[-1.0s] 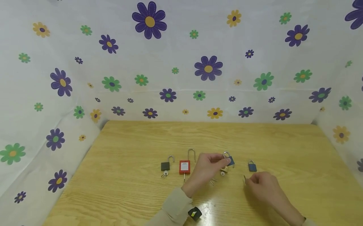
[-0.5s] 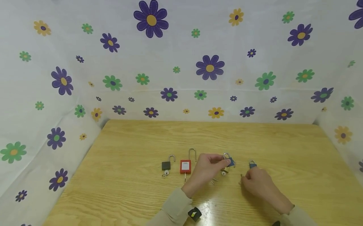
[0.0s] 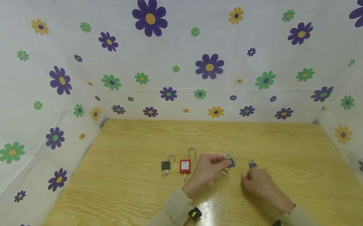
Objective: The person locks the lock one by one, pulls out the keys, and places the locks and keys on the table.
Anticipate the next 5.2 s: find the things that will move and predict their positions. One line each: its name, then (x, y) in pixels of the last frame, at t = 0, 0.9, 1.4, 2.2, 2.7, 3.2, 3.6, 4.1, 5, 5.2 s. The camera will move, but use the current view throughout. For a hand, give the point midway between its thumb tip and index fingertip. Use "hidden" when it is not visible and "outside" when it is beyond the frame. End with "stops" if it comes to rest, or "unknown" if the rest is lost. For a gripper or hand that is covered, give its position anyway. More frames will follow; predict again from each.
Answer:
small blue padlock: (231, 163) (236, 165) (242, 165) stops
brass padlock: (224, 169) (224, 169) (224, 169) (224, 169) (224, 169) (224, 169) (224, 169) (225, 167) (221, 152) (222, 152)
single silver key: (223, 173) hidden hidden hidden hidden hidden hidden hidden (222, 159) (223, 159)
left hand: (222, 159) (228, 162) (231, 165) (229, 163) (228, 163) (217, 159) (217, 164) (216, 166) (215, 149) (215, 150)
right hand: (236, 178) (254, 176) (260, 178) (261, 180) stops

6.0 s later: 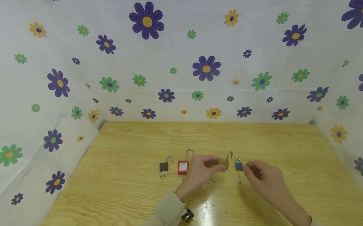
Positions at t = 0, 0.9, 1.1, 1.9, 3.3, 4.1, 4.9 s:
brass padlock: (224, 164) (228, 167) (228, 167) (228, 168) (233, 173) (232, 170) (228, 166)
single silver key: (223, 171) hidden hidden (227, 174) (232, 181) (229, 178) (229, 175)
left hand: (216, 161) (221, 165) (221, 165) (220, 164) (225, 168) (223, 164) (222, 161)
right hand: (233, 165) (224, 157) (223, 157) (223, 158) (227, 167) (222, 164) (223, 163)

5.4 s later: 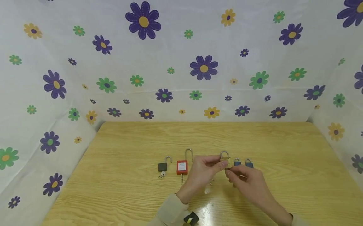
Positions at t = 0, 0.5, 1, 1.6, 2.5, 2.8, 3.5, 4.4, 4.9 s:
brass padlock: (226, 162) (226, 163) (213, 156) (212, 159) (219, 163) (224, 164) stops
single silver key: (227, 169) (227, 171) (226, 178) stops
left hand: (219, 157) (218, 157) (210, 152) (207, 154) (211, 159) (216, 164) (214, 163) (213, 162) (197, 159)
right hand: (218, 169) (216, 170) (218, 179) (220, 175) (234, 167) (241, 167) (242, 169) (242, 172) (242, 173)

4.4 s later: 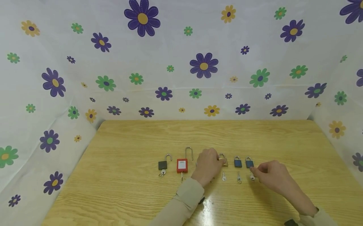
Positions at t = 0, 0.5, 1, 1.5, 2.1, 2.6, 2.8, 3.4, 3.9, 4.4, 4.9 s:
silver padlock: hidden hidden (202, 164) (204, 164) (204, 162) (204, 161) (204, 162) (204, 160) (207, 158) (212, 160) (216, 163)
bunch of silver keys: (208, 177) (208, 177) (208, 177) (207, 176) (205, 175) (206, 176) (205, 175) (205, 175) (205, 169) (209, 171) (210, 173)
left hand: (213, 160) (197, 157) (197, 165) (194, 164) (195, 163) (194, 161) (194, 161) (198, 160) (201, 156) (206, 159) (209, 162)
right hand: (242, 170) (242, 172) (242, 172) (241, 172) (242, 174) (242, 174) (242, 174) (242, 175) (238, 169) (225, 155) (216, 155)

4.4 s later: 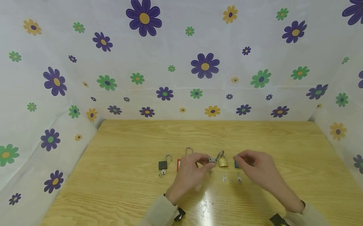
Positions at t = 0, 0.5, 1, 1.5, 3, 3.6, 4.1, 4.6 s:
silver padlock: (213, 161) (216, 164) (217, 165) (217, 166) (216, 169) (213, 167) (210, 162) (211, 164)
bunch of silver keys: (209, 172) (211, 174) (212, 176) (213, 178) (213, 179) (211, 178) stops
right hand: (226, 156) (216, 155) (216, 157) (215, 155) (211, 157) (211, 156) (207, 167) (204, 169)

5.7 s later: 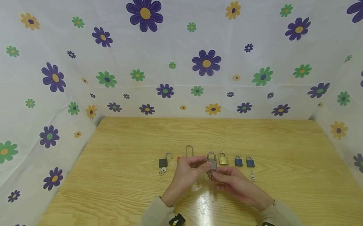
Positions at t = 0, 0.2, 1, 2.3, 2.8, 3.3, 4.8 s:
silver padlock: (212, 164) (212, 164) (210, 162) (203, 155) (203, 156) (205, 159) (207, 160)
bunch of silver keys: (211, 176) (211, 176) (211, 175) (209, 189) (209, 187) stops
left hand: (204, 158) (204, 159) (202, 157) (196, 151) (195, 152) (198, 156) (196, 158)
right hand: (203, 171) (203, 171) (202, 170) (205, 177) (205, 174) (218, 169) (228, 172)

